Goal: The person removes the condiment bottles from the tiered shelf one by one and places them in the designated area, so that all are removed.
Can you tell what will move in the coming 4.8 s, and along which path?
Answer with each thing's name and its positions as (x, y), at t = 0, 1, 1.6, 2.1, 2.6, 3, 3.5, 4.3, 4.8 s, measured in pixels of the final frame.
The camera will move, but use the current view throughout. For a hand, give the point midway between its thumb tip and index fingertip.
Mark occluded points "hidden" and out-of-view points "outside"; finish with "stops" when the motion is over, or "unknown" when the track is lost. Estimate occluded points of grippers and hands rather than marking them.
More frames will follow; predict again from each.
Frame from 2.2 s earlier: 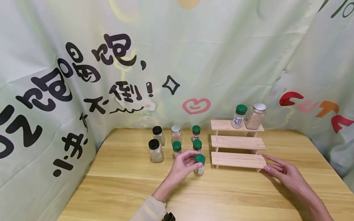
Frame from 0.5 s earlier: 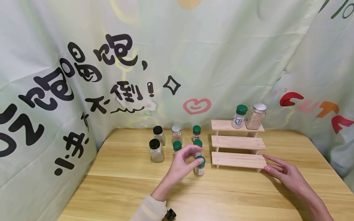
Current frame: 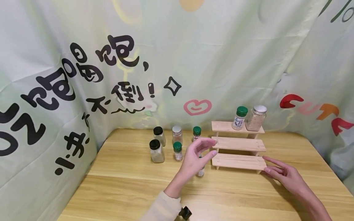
green-capped bottle with white label: (240, 118) (240, 118) (240, 118) (240, 117) (239, 118) (237, 119) (233, 123) (220, 129) (210, 133)
left hand: (219, 148) (241, 121) (244, 111) (248, 111) (247, 110) (245, 111) (240, 115) (225, 122) (215, 126)

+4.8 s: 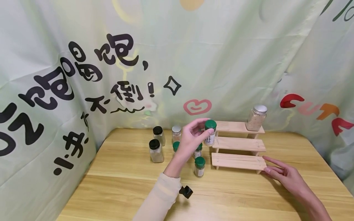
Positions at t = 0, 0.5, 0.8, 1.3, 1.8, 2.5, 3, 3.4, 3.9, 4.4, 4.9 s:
green-capped bottle with white label: (210, 133) (200, 137) (194, 139) (185, 146) (182, 154) (177, 161) (178, 164) stops
left hand: (215, 126) (205, 130) (198, 133) (188, 140) (185, 149) (180, 156) (181, 161) (180, 161) (180, 161) (179, 157) (182, 153)

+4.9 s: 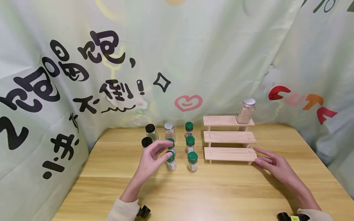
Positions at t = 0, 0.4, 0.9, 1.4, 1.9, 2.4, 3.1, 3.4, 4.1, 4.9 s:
silver-lidded glass spice jar: (246, 111) (246, 111) (246, 111) (246, 111) (246, 111) (246, 111) (246, 111) (246, 111) (244, 111) (236, 118)
left hand: (174, 150) (185, 143) (205, 135) (219, 127) (236, 121) (243, 113) (249, 106) (252, 104) (252, 104) (243, 109)

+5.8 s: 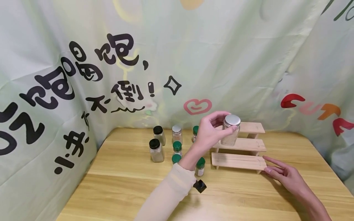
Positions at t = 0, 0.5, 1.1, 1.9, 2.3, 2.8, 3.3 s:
silver-lidded glass spice jar: (230, 130) (216, 134) (194, 143) (164, 153) (154, 160) (153, 165) (153, 168)
left hand: (238, 122) (222, 125) (197, 134) (165, 147) (154, 156) (153, 162) (153, 164)

